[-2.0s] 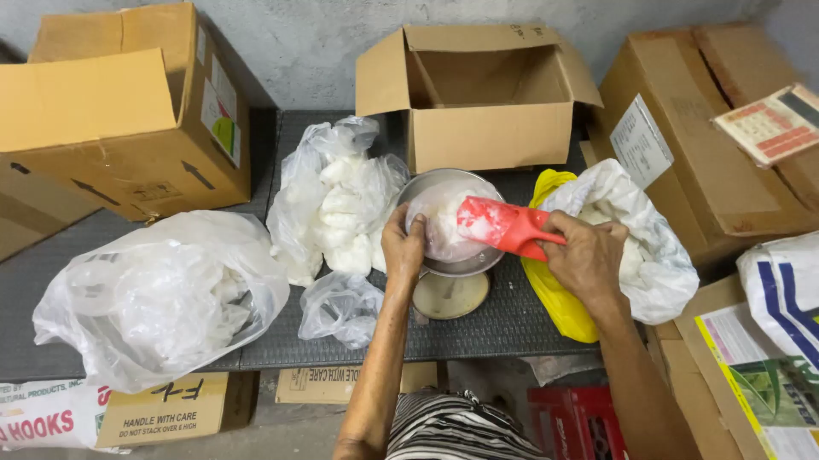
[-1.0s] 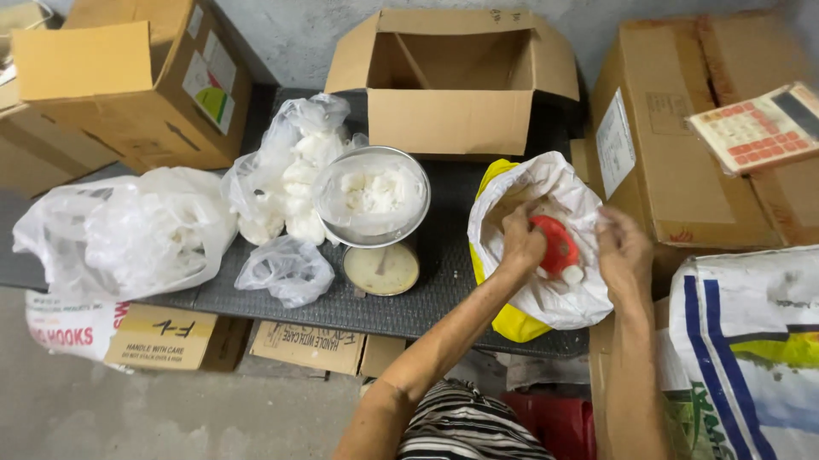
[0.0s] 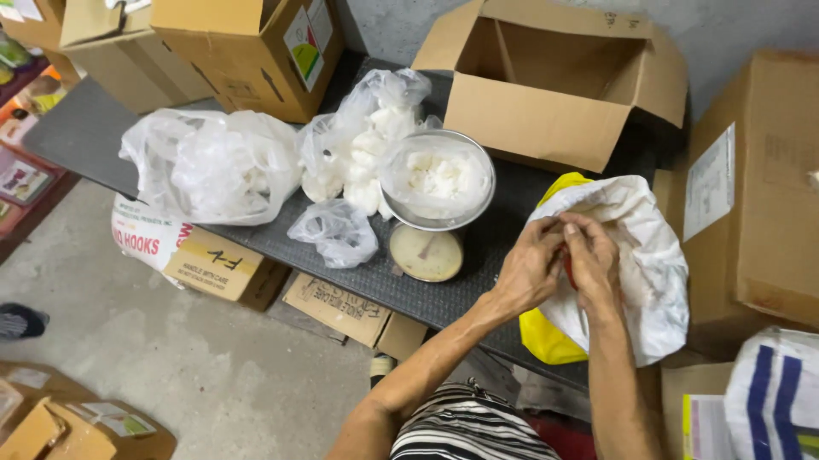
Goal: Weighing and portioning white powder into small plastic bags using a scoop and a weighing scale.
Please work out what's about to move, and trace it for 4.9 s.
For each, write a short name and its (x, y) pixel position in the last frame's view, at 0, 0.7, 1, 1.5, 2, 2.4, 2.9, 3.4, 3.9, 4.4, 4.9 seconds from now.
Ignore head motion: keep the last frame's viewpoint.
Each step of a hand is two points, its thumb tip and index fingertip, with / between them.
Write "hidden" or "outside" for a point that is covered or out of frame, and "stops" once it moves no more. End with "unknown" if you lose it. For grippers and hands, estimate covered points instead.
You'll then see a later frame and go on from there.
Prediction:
small clear plastic bag: (438, 175) (438, 175) (432, 186) (436, 187) (435, 181) (415, 169) (424, 176) (418, 175) (412, 181) (431, 204) (442, 198)
left hand: (558, 261)/(569, 235) (368, 160)/(357, 135) (381, 162)/(367, 144) (390, 158)/(391, 145) (374, 139)/(375, 126) (345, 95)/(347, 88) (359, 97)/(365, 97) (411, 104)/(411, 74) (418, 119)/(420, 106) (428, 142)/(433, 125) (437, 221)/(439, 176)
right hand: (568, 227)/(563, 217) (494, 196)/(509, 181) (463, 183)/(488, 168) (458, 187)/(481, 168) (479, 144)/(482, 139) (468, 111)/(471, 111) (482, 155)/(486, 124) (456, 111)/(456, 90) (422, 177)/(459, 109) (438, 171)/(434, 155) (423, 170)/(419, 160)

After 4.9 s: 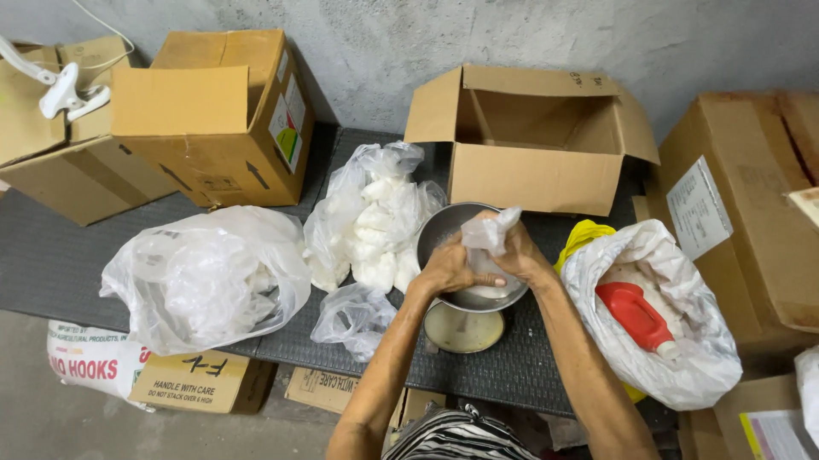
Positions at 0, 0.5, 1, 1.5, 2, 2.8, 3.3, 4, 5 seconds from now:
small clear plastic bag: (486, 262) (502, 261) (502, 264) (485, 271) (484, 267) (517, 320) (489, 295) (486, 273) (480, 256)
left hand: (502, 292)/(483, 242) (507, 256)/(499, 249) (491, 256)/(497, 250) (491, 266)/(495, 250) (486, 257)/(485, 243) (522, 308)/(537, 300) (477, 276)/(494, 269) (466, 259)/(475, 251) (470, 257)/(471, 247)
right hand: (478, 244)/(472, 234) (498, 216)/(499, 208) (581, 196)/(581, 162) (516, 260)/(515, 259) (533, 266)/(523, 277) (519, 264)/(506, 259) (514, 266)/(517, 266) (499, 250)/(495, 244) (484, 254)/(489, 250)

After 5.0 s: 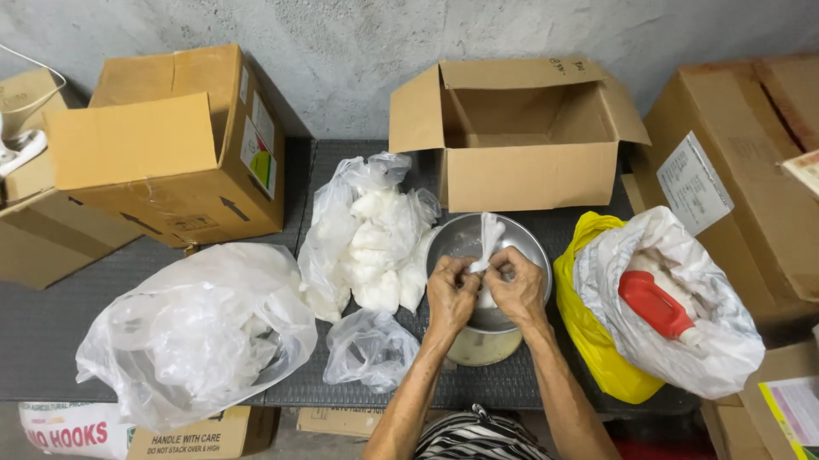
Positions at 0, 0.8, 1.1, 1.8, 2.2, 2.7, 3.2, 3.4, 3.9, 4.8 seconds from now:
small clear plastic bag: (484, 271) (479, 281) (485, 278) (476, 271) (477, 270) (481, 258) (490, 274) (487, 270) (399, 301) (382, 286)
left hand: (475, 274)/(473, 262) (472, 264)/(479, 263) (480, 265)/(485, 262) (466, 254)/(474, 253) (470, 258)/(474, 256) (474, 274)/(473, 257) (475, 274)/(470, 260) (476, 268)/(471, 252) (394, 318)/(380, 308) (357, 349)/(322, 332)
right hand: (488, 268)/(492, 264) (482, 268)/(482, 256) (483, 265)/(486, 258) (478, 267)/(481, 253) (479, 262)/(482, 252) (486, 273)/(493, 264) (498, 283)/(500, 278) (487, 268)/(488, 265) (390, 323)/(385, 307) (383, 310)/(384, 290)

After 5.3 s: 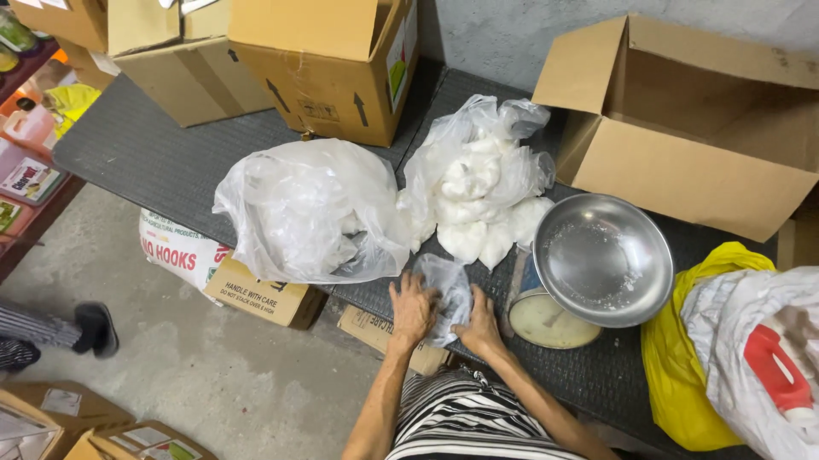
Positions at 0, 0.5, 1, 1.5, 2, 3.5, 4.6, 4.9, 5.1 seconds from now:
red plastic scoop: (778, 369) (778, 369) (778, 369) (778, 369) (778, 369) (778, 369) (780, 352) (741, 340) (737, 332)
small clear plastic bag: (443, 298) (449, 309) (489, 332) (562, 391) outside (675, 318) (609, 242) stops
white sack of powder with yellow outer bag: (746, 354) (746, 354) (746, 354) (746, 354) (746, 354) (746, 354) (746, 354) (773, 358) (760, 350)
left hand: (443, 309)/(439, 283) (410, 280)/(413, 289) (450, 313)/(450, 316) (498, 354)/(512, 351) (552, 459)/(581, 442) (617, 343)/(651, 310) (809, 334)/outside (812, 383)/(801, 312) (782, 377)/(748, 303)
right hand: (451, 328)/(475, 283) (465, 323)/(461, 320) (531, 330)/(517, 317) (640, 409)/(643, 394) outside/(659, 458) (687, 361)/(752, 305) outside (791, 378)/(809, 357) (787, 348)/(800, 330)

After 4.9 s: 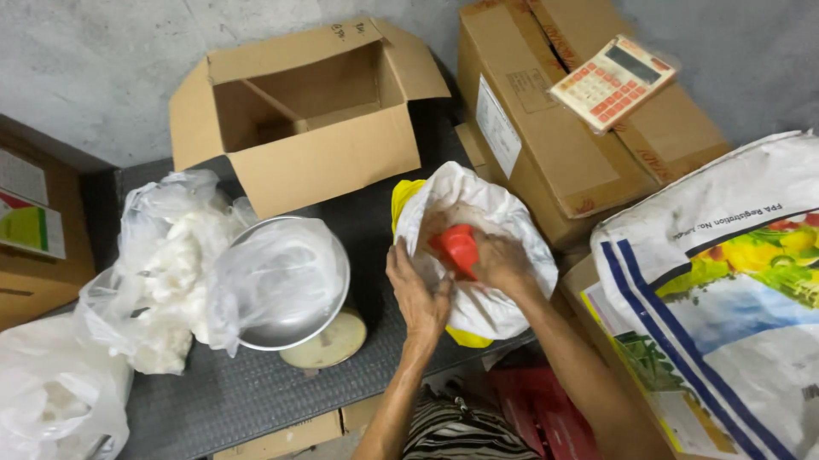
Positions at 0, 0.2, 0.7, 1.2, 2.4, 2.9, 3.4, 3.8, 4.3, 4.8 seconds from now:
red plastic scoop: (461, 250) (461, 245) (495, 237) (512, 260) (473, 258) (458, 254) (451, 244) (452, 242) (465, 244) (498, 250)
left hand: (450, 276)/(401, 240) (444, 281)/(390, 248) (440, 296)/(414, 263) (445, 311)/(418, 269) (390, 276)/(391, 270) (418, 260)/(423, 253) (415, 244)/(420, 239) (415, 237)/(419, 233) (409, 248)/(404, 244) (443, 253)/(411, 228)
right hand: (478, 264)/(481, 241) (469, 243)/(472, 224) (494, 225)/(496, 227) (508, 250)/(505, 253) (481, 269)/(480, 253) (464, 258)/(461, 245) (452, 247)/(455, 233) (456, 247)/(459, 235) (479, 255)/(487, 247) (512, 266)/(524, 256)

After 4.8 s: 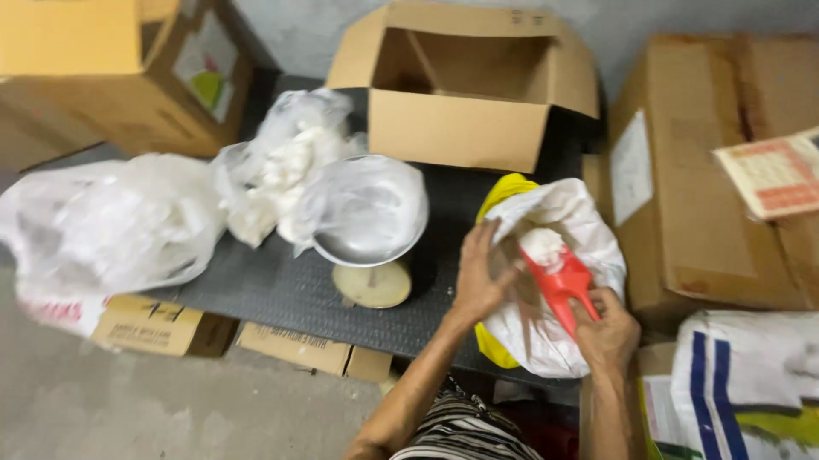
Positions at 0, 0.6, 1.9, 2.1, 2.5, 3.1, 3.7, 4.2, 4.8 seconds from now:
red plastic scoop: (561, 281) (558, 288) (352, 235) (348, 225) (338, 200) (337, 199) (402, 218) (540, 259) (550, 261)
small clear plastic bag: (362, 204) (362, 204) (334, 211) (337, 212) (358, 218) (355, 211) (339, 208) stops
white sack of powder with yellow outer bag: (550, 276) (533, 272) (525, 272) (525, 272) (525, 272) (525, 272) (525, 272) (525, 272) (538, 271)
left hand: (508, 258)/(489, 222) (474, 255)/(460, 224) (300, 245)/(301, 220) (296, 221)/(276, 183) (300, 201)/(308, 190) (295, 202)/(302, 185) (292, 199)/(264, 162) (464, 258)/(446, 216) (470, 284)/(475, 230)
right hand: (569, 302)/(584, 299) (578, 313)/(597, 312) (363, 247)/(373, 231) (357, 233)/(362, 218) (350, 190)/(345, 192) (359, 201)/(343, 192) (429, 236)/(442, 223) (553, 293)/(585, 286) (552, 265)/(551, 260)

